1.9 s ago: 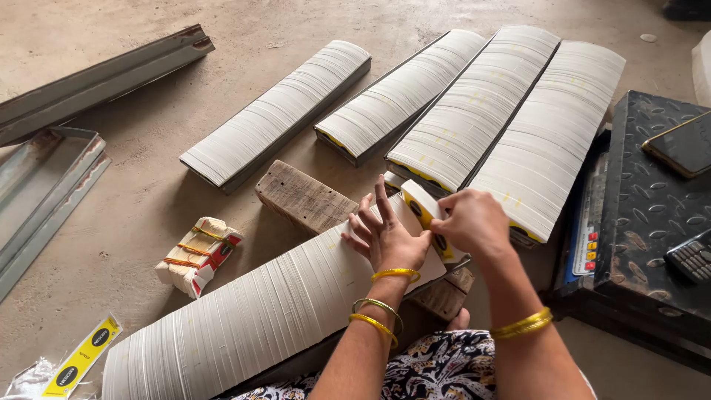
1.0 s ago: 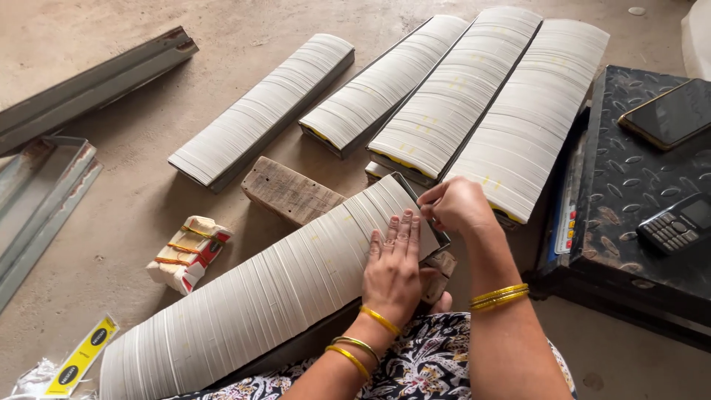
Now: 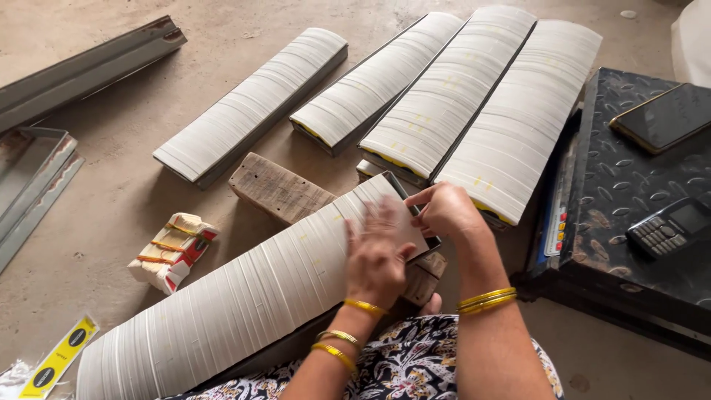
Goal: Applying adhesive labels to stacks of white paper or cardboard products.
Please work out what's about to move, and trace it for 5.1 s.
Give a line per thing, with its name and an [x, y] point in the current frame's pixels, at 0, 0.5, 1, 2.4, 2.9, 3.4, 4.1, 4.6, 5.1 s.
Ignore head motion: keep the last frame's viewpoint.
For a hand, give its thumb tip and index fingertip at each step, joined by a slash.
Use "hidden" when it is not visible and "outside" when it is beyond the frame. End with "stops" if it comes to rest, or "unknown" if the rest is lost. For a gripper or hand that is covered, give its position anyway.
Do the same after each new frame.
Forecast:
left hand: [411, 244]/[389, 205] [412, 269]/[404, 225] [407, 263]/[383, 219] [260, 297]/[253, 277] outside outside outside outside outside
right hand: [428, 215]/[407, 203] [434, 217]/[418, 204] [423, 229]/[416, 203] [434, 201]/[428, 202] unknown

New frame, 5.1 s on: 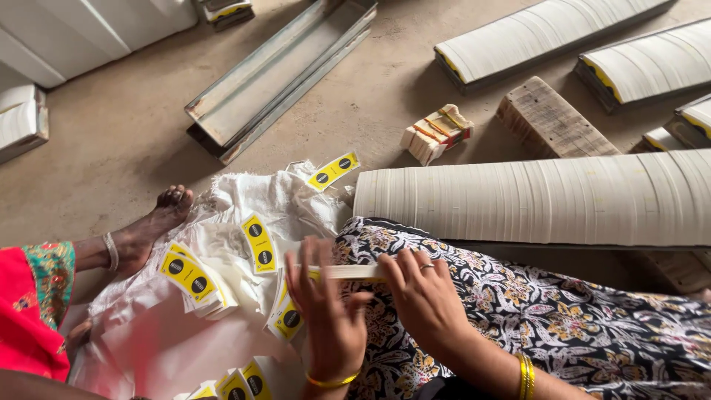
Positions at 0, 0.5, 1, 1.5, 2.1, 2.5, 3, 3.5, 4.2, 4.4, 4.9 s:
small stack of yellow printed labels: [349, 272] [396, 267] [546, 166] outside [692, 185] [673, 189] [674, 190] hidden hidden hidden hidden
left hand: [366, 292]/[321, 244] [352, 274]/[364, 253] [521, 171]/[547, 147] outside [674, 181]/[656, 102] [670, 182]/[648, 104] [674, 181]/[649, 102] [698, 244]/outside [708, 243]/outside [694, 234]/outside [664, 154]/[640, 112]
right hand: [396, 284]/[389, 255] [474, 239]/[463, 235] [553, 181]/[545, 173] outside [704, 188]/[710, 184] [692, 201]/[694, 198] [677, 195]/[691, 190] [697, 195]/[698, 194] outside [690, 207]/[690, 206] [689, 207]/[675, 173]

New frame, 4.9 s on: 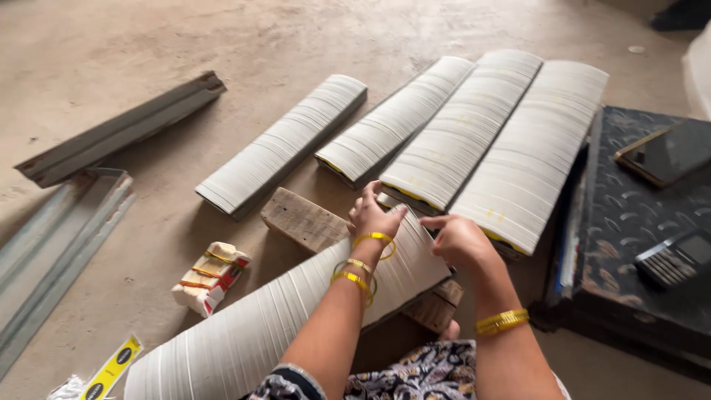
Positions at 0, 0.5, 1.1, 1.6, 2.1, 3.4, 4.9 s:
small stack of yellow printed labels: hidden hidden outside outside outside outside [465, 229]
left hand: [406, 210]/[377, 184] [402, 228]/[378, 198] outside outside outside outside [437, 230]/[395, 178]
right hand: [440, 248]/[421, 222] [444, 242]/[419, 221] [444, 228]/[439, 228] unknown

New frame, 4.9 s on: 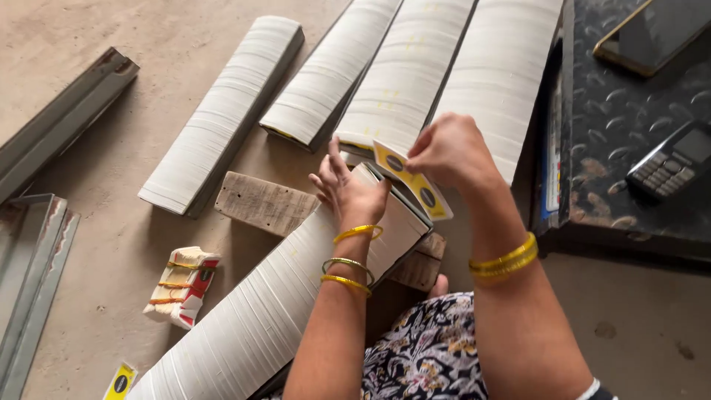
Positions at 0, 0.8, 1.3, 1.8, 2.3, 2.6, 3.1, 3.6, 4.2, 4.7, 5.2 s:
small stack of yellow printed labels: [412, 181] [390, 182] [388, 184] [391, 191] [388, 196] [385, 196] hidden hidden hidden hidden hidden
left hand: [391, 183]/[333, 136] [389, 182]/[314, 143] [387, 183]/[315, 143] [384, 187]/[310, 144] [384, 189]/[303, 151] [382, 189]/[301, 153] [379, 190]/[306, 155] [381, 190]/[318, 155] [388, 358]/[383, 326] outside [426, 342]/[421, 332]
right hand: [409, 169]/[411, 157] [390, 173]/[392, 159] [388, 175]/[384, 163] [389, 182]/[391, 168] [395, 197]/[398, 188] [393, 194]/[397, 189] [380, 177]/[385, 173] [380, 174]/[386, 169] [402, 164]/[409, 165] [685, 267]/[666, 229] unknown

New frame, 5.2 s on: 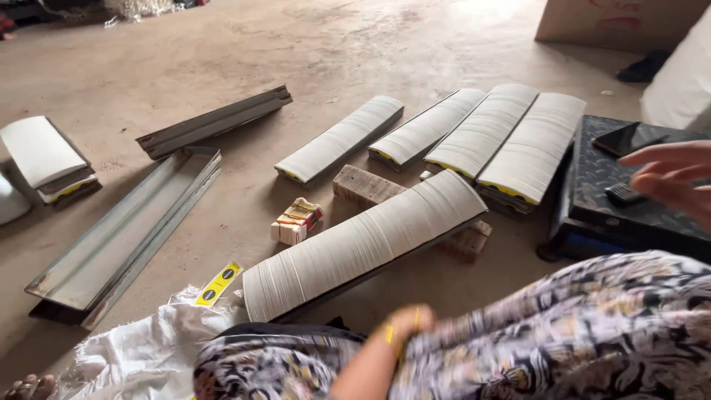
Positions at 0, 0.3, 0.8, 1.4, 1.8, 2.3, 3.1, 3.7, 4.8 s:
long metal tray packed with white paper blanks: [367, 247] [367, 247] [349, 259] [374, 268] [367, 278] [362, 300] [380, 303] [394, 294] [366, 270]
wooden block: [394, 200] [394, 200] [396, 215] [398, 185] [398, 185] [398, 185] [387, 185] [327, 180] [312, 190]
left hand: [435, 323]/[431, 320] [446, 348]/[435, 346] [477, 208]/[465, 206] [487, 223]/[479, 223] [494, 261]/[481, 263] [231, 307]/[209, 314] [261, 290]/[237, 295] [266, 283]/[243, 281] [299, 254]/[296, 255]

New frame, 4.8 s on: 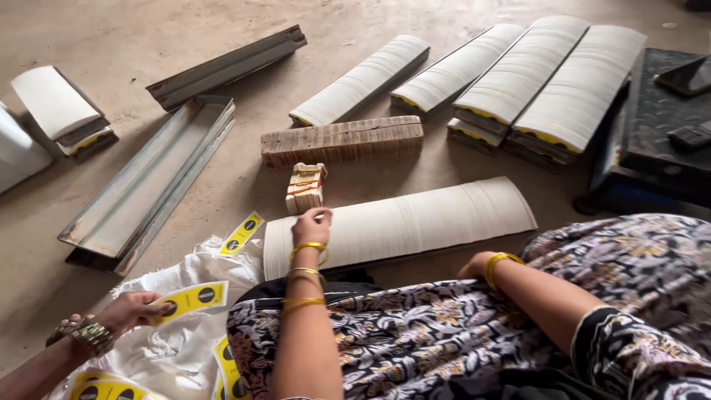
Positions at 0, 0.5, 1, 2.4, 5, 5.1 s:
long metal tray packed with white paper blanks: [400, 228] [395, 232] [411, 241] [408, 230] [433, 248] [426, 244]
small rubber-banded paper bundle: [306, 188] [306, 188] [306, 188] [306, 188] [307, 222] [311, 217]
left hand: [331, 211]/[328, 211] [280, 240]/[259, 253] [288, 238]/[271, 252] [281, 237]/[269, 250] [323, 245]/[287, 231] [327, 250]/[289, 220]
right hand: [459, 285]/[470, 287] [491, 205]/[505, 198] [513, 224]/[535, 230] [508, 213]/[534, 222] [525, 215]/[549, 222] [514, 214]/[541, 221]

